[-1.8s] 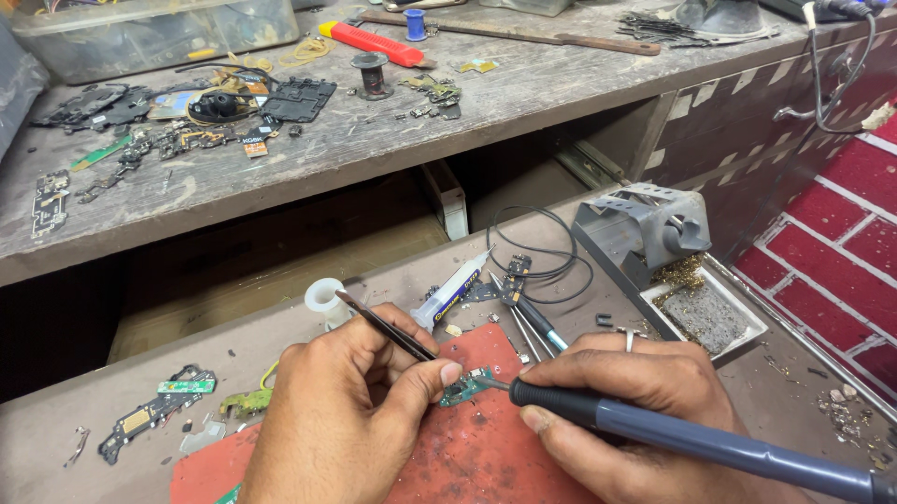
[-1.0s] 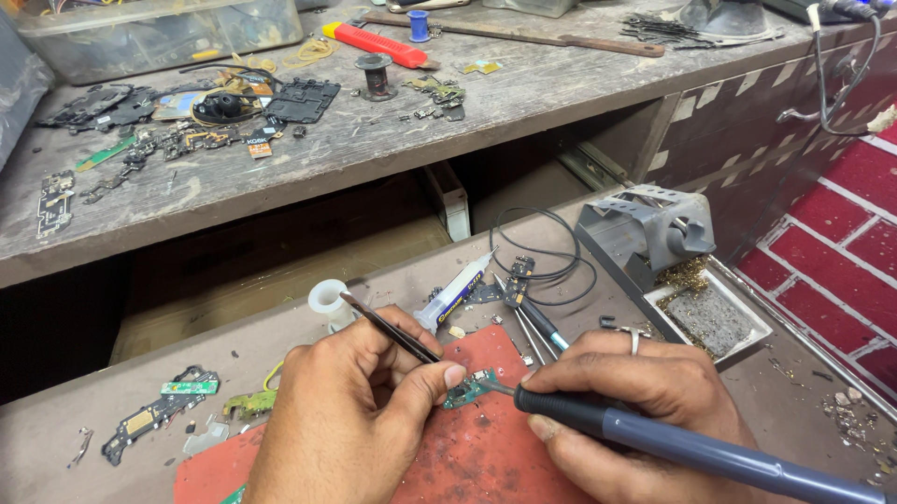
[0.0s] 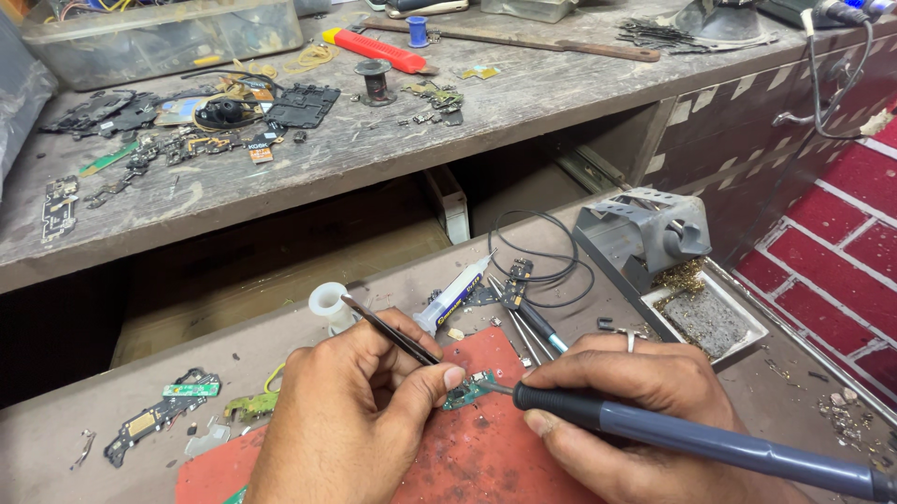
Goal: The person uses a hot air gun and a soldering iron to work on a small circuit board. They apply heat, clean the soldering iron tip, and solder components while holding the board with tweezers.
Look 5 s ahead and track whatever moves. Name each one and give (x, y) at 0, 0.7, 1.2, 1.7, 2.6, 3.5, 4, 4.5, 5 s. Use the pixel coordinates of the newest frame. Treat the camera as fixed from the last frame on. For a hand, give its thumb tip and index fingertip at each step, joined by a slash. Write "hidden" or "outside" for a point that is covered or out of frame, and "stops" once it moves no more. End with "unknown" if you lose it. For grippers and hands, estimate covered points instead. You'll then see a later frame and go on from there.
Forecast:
blue-grey soldering iron: (690, 440) (688, 440) (689, 432) (688, 434) (675, 456) stops

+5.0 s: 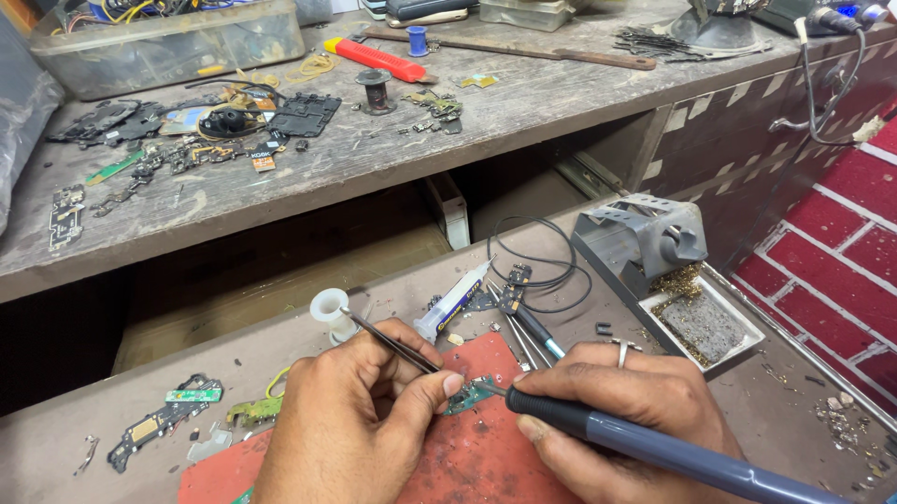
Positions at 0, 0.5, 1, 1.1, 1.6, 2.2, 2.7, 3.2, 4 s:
blue-grey soldering iron: (676, 458) (673, 458) (675, 452) (675, 453) (676, 455) (672, 459) (682, 439) (696, 412) (704, 409)
right hand: (532, 431)/(522, 391) (536, 433)/(523, 392) (535, 426)/(524, 385) (536, 430)/(527, 391) (531, 425)/(524, 383) (534, 433)/(524, 393) (539, 426)/(528, 385) (546, 412)/(537, 378) (553, 407)/(547, 377)

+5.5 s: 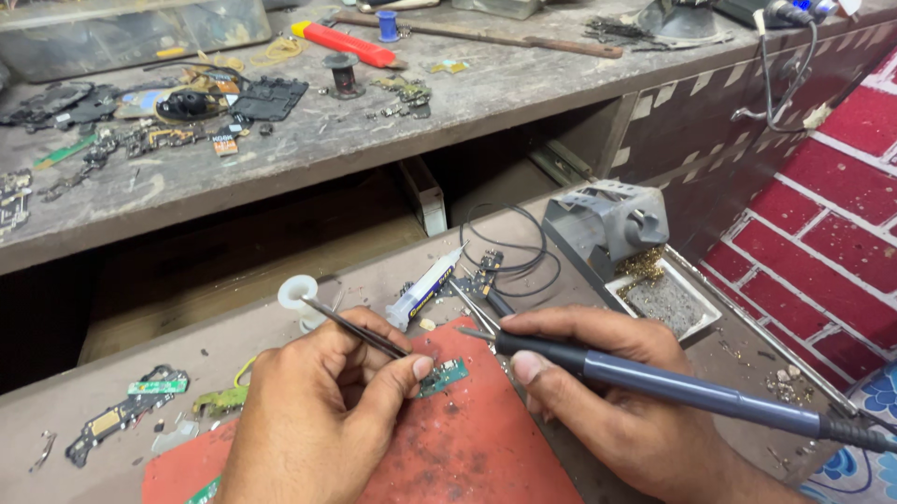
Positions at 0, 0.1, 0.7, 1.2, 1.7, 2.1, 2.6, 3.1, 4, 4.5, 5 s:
blue-grey soldering iron: (662, 385) (660, 381) (660, 377) (646, 318) (654, 353) (653, 359) (666, 363) (665, 345) (667, 346) (641, 364) (636, 371)
black-handled tweezers: (364, 333) (366, 334) (367, 325) (344, 278) (308, 295) (336, 270) (315, 285) (376, 315) (371, 310) (368, 305) (372, 311)
left hand: (413, 364)/(407, 364) (414, 364)/(406, 365) (416, 356)/(413, 355) (398, 296)/(388, 292) (372, 305)/(366, 290) (401, 279)/(384, 263) (395, 295)/(380, 287) (427, 338)/(407, 343) (424, 361)/(382, 382) (419, 339)/(407, 339) (423, 344)/(410, 341)
right hand: (525, 371)/(510, 328) (529, 368)/(508, 329) (534, 362)/(511, 324) (524, 293)/(499, 267) (509, 338)/(502, 307) (511, 345)/(503, 313) (514, 359)/(508, 337) (523, 356)/(519, 355) (521, 355)/(519, 350) (504, 365)/(502, 359) (504, 369)/(499, 364)

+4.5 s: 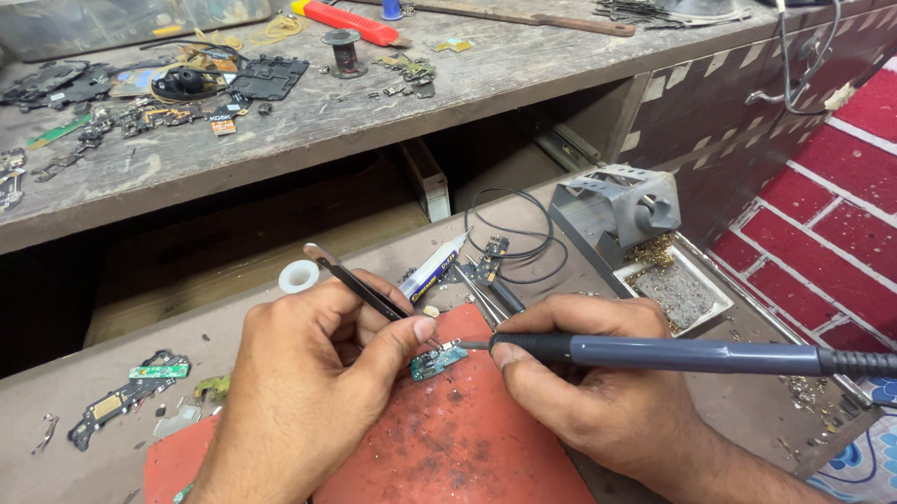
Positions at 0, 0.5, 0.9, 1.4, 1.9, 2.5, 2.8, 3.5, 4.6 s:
blue-grey soldering iron: (650, 354) (645, 361) (643, 360) (644, 369) (646, 371) (670, 357) (667, 359) (667, 359) (686, 342)
black-handled tweezers: (367, 293) (372, 298) (369, 297) (361, 293) (358, 290) (393, 293) (377, 283) (359, 273) (447, 333)
left hand: (420, 327)/(408, 328) (424, 333)/(411, 329) (426, 331)/(409, 329) (409, 337)/(378, 356) (410, 334)/(372, 355) (439, 339)/(394, 344) (429, 322)/(393, 339) (397, 309)/(396, 308) (431, 353)/(434, 327)
right hand: (507, 354)/(506, 349) (507, 359)/(503, 354) (506, 359)/(505, 353) (503, 368)/(496, 357) (502, 369)/(495, 354) (517, 334)/(511, 310) (517, 337)/(510, 311) (519, 338)/(512, 313) (543, 305)/(533, 287)

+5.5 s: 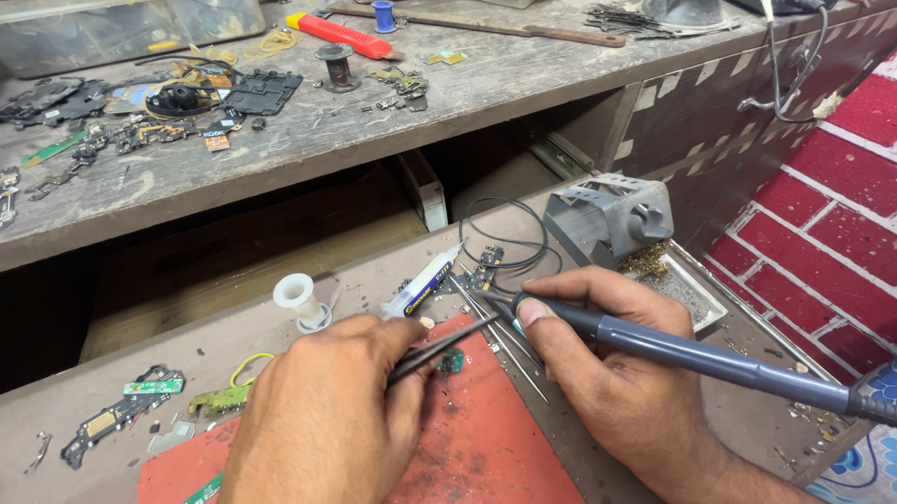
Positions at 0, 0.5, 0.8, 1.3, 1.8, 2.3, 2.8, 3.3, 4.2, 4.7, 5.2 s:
blue-grey soldering iron: (673, 351) (671, 356) (669, 357) (664, 353) (662, 353) (651, 368) (650, 321) (648, 337) (645, 343) (648, 343) (692, 334)
black-handled tweezers: (428, 353) (435, 362) (438, 371) (437, 367) (376, 242) (368, 272) (387, 292) (387, 295) (381, 299) (379, 299) (394, 294)
small teal circuit board: (448, 361) (446, 360) (438, 361) (435, 358) (436, 369) (436, 369) (436, 369) (433, 370) (433, 373) (434, 372) (437, 365)
left hand: (417, 371)/(418, 334) (415, 387)/(425, 341) (404, 393)/(418, 342) (439, 379)/(420, 340) (364, 274)/(394, 283) (398, 313)/(401, 284) (412, 330)/(421, 298) (409, 333)/(416, 309) (408, 336)/(410, 317) (407, 334)/(410, 319) (419, 326)/(422, 310)
right hand: (536, 317)/(526, 303) (529, 321)/(523, 305) (525, 322)/(521, 306) (523, 321)/(518, 305) (529, 319)/(521, 296) (510, 344)/(507, 314) (513, 340)/(513, 333) (509, 352)/(514, 349) (507, 353)/(517, 358) (509, 350)/(520, 358) (533, 321)/(533, 299)

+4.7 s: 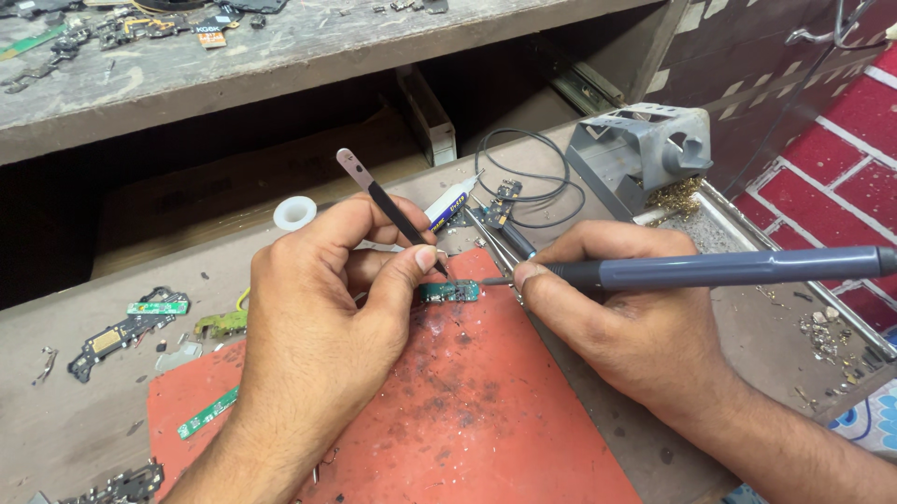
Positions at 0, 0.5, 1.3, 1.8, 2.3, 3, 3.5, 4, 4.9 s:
blue-grey soldering iron: (684, 272) (740, 260) (880, 172) (841, 214) (799, 232) (793, 229) (814, 220) (838, 214) (830, 223)
black-handled tweezers: (392, 213) (409, 206) (646, 115) (642, 112) (633, 109) (633, 109) (638, 106) stops
left hand: (422, 252)/(425, 237) (435, 243)/(439, 226) (651, 128)/(661, 97) (633, 142)/(632, 116) (625, 143)/(616, 119) (620, 144)/(616, 119) (625, 141)/(621, 116) (626, 141)/(630, 105) (632, 139)/(637, 100)
right hand: (529, 276)/(540, 286) (559, 244)/(560, 221) (722, 173)/(712, 170) (708, 182)/(706, 164) (679, 196)/(681, 178) (680, 195)/(682, 183) (693, 183)/(697, 165) (701, 183)/(690, 168) (707, 181)/(699, 169)

